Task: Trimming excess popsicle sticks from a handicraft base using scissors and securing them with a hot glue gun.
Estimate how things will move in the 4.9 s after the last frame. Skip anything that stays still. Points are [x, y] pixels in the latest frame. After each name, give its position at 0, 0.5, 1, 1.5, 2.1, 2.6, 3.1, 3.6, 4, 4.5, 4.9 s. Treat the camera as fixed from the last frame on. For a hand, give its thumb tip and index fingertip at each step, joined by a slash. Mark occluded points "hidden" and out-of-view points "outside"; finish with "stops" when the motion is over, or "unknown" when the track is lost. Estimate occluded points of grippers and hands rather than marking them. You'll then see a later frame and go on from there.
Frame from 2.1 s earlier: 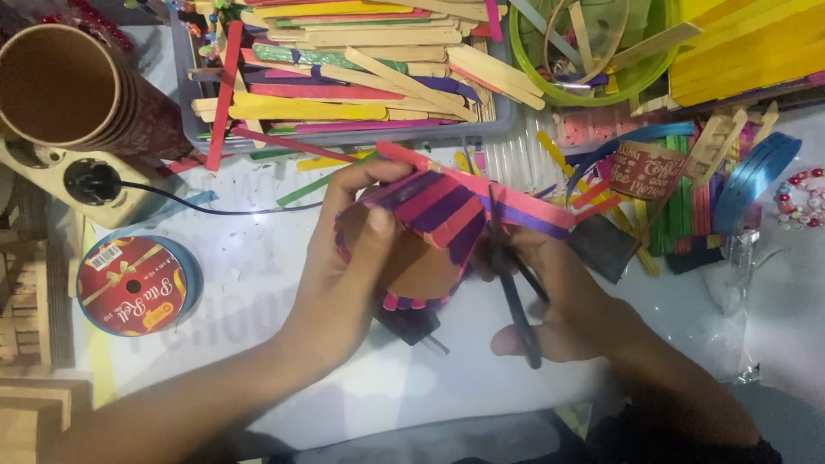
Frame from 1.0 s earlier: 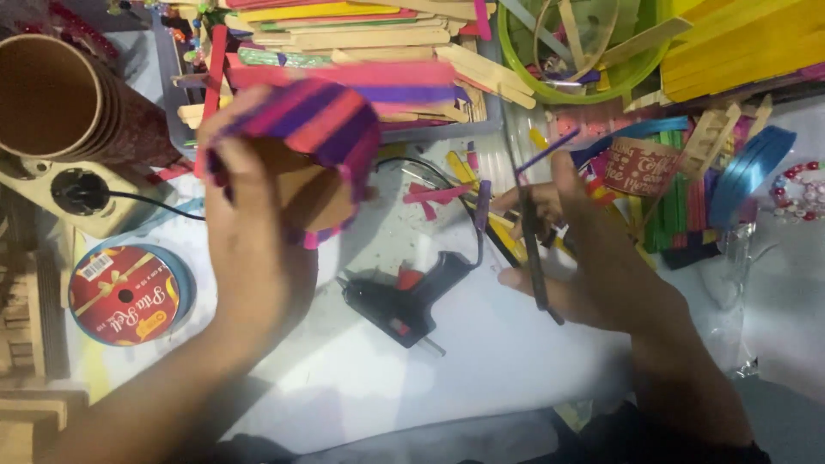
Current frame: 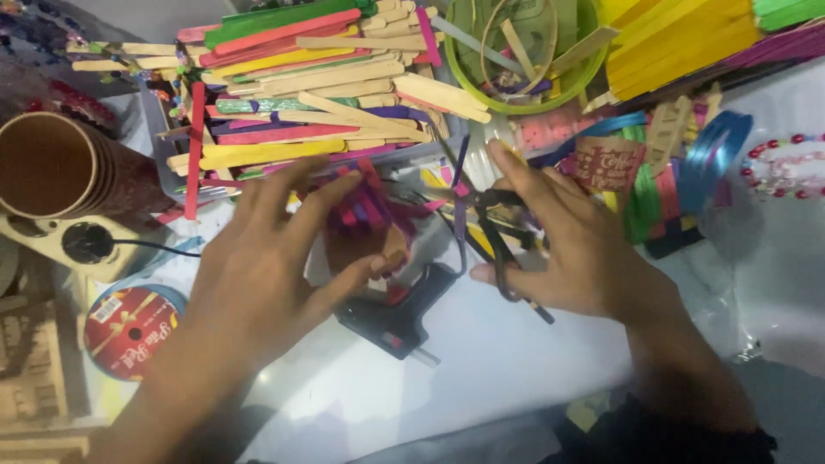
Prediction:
pink and purple popsicle-stick cup: [361, 222] [401, 224] [382, 230] [354, 223] [297, 270] [346, 243] [463, 288] [451, 287] [434, 262] [474, 242] [419, 243]
black-handled scissors: [480, 206] [467, 240] [479, 232] [495, 220] [517, 202] [532, 204] [567, 180] [568, 204] [564, 235] [578, 231] [590, 221]
left hand: [373, 264]/[349, 176] [445, 239]/[414, 224] [412, 229]/[422, 227] [396, 242]/[396, 205] [284, 279]/[302, 236] [280, 228]/[283, 211] [397, 289]/[439, 225] [443, 316]/[454, 241] [443, 316]/[422, 218] [417, 349]/[396, 187] [376, 256]/[421, 225]
right hand: [480, 282]/[498, 155] [484, 268]/[486, 217] [492, 274]/[501, 202] [514, 263]/[510, 190] [496, 260]/[510, 182] [473, 287]/[487, 252] [498, 248]/[536, 189] [497, 247]/[538, 201] [499, 351]/[512, 231] [496, 305]/[532, 229] [496, 294]/[538, 210]

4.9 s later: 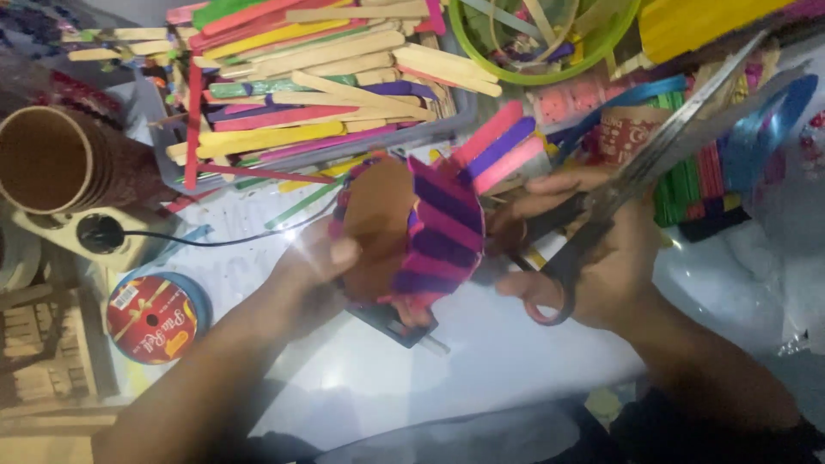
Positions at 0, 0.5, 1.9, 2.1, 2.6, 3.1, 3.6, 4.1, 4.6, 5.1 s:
pink and purple popsicle-stick cup: [410, 232] [440, 257] [368, 261] [377, 261] [380, 257] [370, 232] [356, 250] [367, 240] stops
black-handled scissors: [602, 204] [610, 184] [470, 264] [474, 254] [479, 242] [507, 284] [454, 255] [454, 246] [465, 241] [493, 249]
left hand: [357, 250]/[417, 211] [396, 264]/[451, 226] [343, 253]/[347, 170] [351, 255]/[362, 174] [333, 259]/[346, 169] [331, 267]/[285, 127] [343, 244]/[309, 177] [351, 249]/[334, 167] [348, 250]/[320, 175] [356, 266]/[320, 158]
right hand: [496, 285]/[542, 192] [588, 240]/[574, 181] [469, 340]/[470, 218] [477, 338]/[480, 225] [475, 330]/[475, 258] [470, 294]/[469, 204] [424, 303]/[434, 233] [445, 328]/[438, 228] [451, 324]/[447, 223] [486, 320]/[461, 225]

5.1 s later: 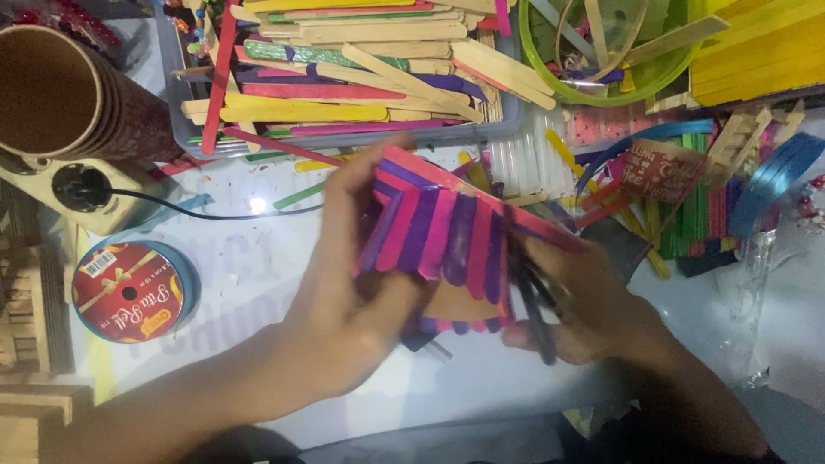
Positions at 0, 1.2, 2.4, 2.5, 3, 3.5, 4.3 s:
pink and purple popsicle-stick cup: [436, 245] [467, 232] [448, 239] [423, 244] [461, 271] [407, 211] [365, 212]
black-handled scissors: [518, 264] [546, 255] [527, 250] [520, 250] [518, 274] [527, 232] [526, 241]
left hand: [423, 270]/[404, 149] [467, 319]/[453, 206] [461, 311]/[460, 216] [423, 327]/[419, 212] [430, 388]/[433, 197] [364, 264]/[434, 137] [245, 157]/[424, 191]
right hand: [501, 333]/[489, 235] [541, 211]/[489, 232] [522, 358]/[508, 258] [510, 353]/[506, 256] [490, 341]/[499, 245] [529, 317]/[559, 229] [523, 344]/[557, 166]

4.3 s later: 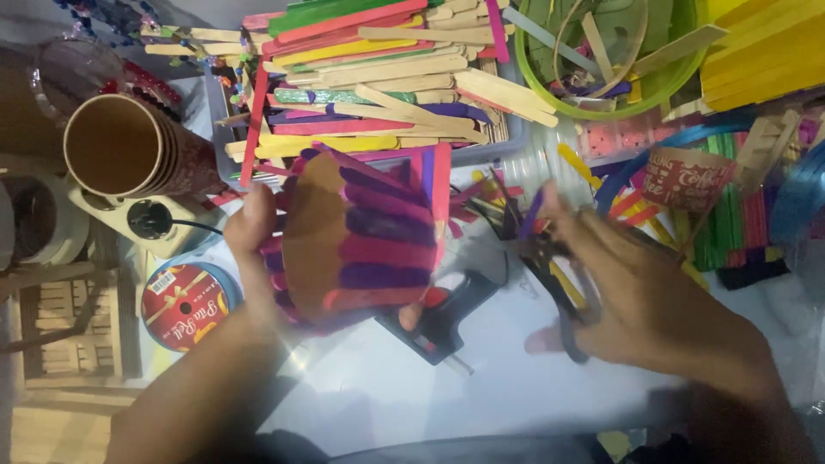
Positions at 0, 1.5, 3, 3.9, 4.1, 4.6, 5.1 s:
pink and purple popsicle-stick cup: [355, 235] [405, 223] [455, 274] [455, 282] [454, 284] [454, 274] [459, 289]
black-handled scissors: [531, 255] [527, 258] [521, 284] [530, 290] [530, 287] [529, 280] [530, 271]
left hand: [253, 194]/[409, 213] [419, 242]/[413, 192] [482, 339]/[429, 179] [485, 355]/[441, 206] [479, 355]/[430, 209] [484, 336]/[412, 183] [474, 348]/[434, 231]
right hand: [533, 358]/[558, 181] [499, 345]/[510, 210] [480, 352]/[507, 238] [483, 306]/[507, 253] [499, 300]/[514, 253] [494, 289]/[525, 254] [492, 358]/[496, 244]

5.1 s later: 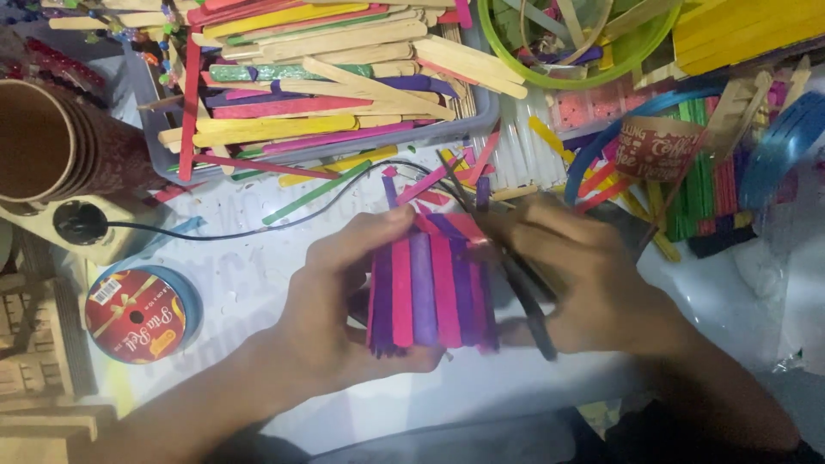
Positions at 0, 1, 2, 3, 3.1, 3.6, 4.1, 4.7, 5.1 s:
pink and purple popsicle-stick cup: [428, 286] [448, 302] [447, 272] [420, 261] [409, 250] [415, 263] [438, 264] [434, 266] [431, 267]
black-handled scissors: [505, 258] [542, 312] [504, 266] [529, 250] [531, 244] [513, 279] [503, 267] stops
left hand: [449, 347]/[396, 224] [458, 377]/[437, 200] [470, 356]/[420, 192] [440, 329]/[366, 165] [427, 309]/[353, 135] [411, 296]/[355, 138] [436, 315]/[392, 162] [442, 328]/[383, 166] [435, 330]/[387, 159]
right hand: [469, 351]/[468, 231] [515, 403]/[475, 233] [491, 382]/[468, 241] [515, 360]/[488, 214] [501, 316]/[577, 134] [502, 386]/[482, 209] [484, 383]/[455, 237] [473, 374]/[468, 237] [473, 371]/[471, 232]

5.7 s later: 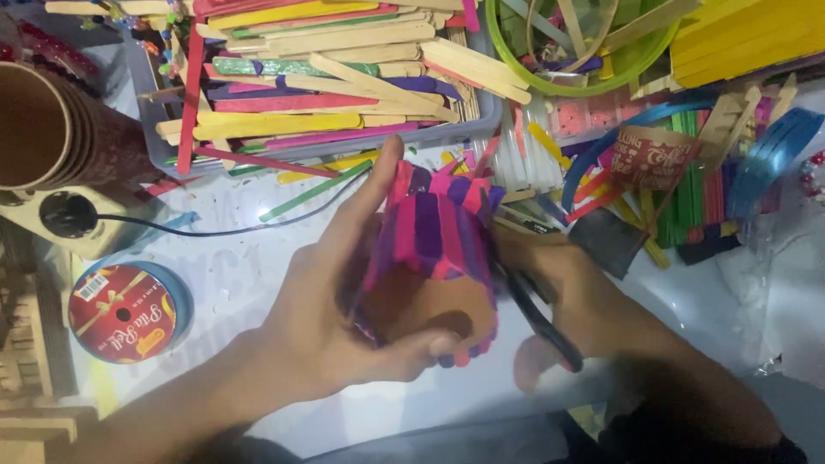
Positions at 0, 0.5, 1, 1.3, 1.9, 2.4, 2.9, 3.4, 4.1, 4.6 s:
pink and purple popsicle-stick cup: [428, 268] [440, 265] [458, 259] [447, 264] [446, 265] [435, 260] [436, 267] [450, 280] stops
black-handled scissors: [513, 281] [504, 281] [511, 273] [509, 278] [508, 269] [506, 264] [517, 282] [527, 258] [513, 269] [503, 273]
left hand: [457, 342]/[388, 141] [463, 346]/[411, 154] [477, 351]/[434, 154] [472, 352]/[421, 158] [465, 348]/[406, 155] [456, 343]/[407, 156] [446, 356]/[400, 170] [457, 367]/[425, 195] [459, 356]/[432, 179] [456, 362]/[427, 184]
right hand: [490, 382]/[469, 259] [487, 384]/[449, 223] [491, 386]/[466, 248] [479, 383]/[468, 240] [479, 367]/[480, 224] [475, 352]/[477, 221] [471, 326]/[482, 249] [485, 343]/[478, 228] [493, 374]/[469, 238] [483, 379]/[469, 255]

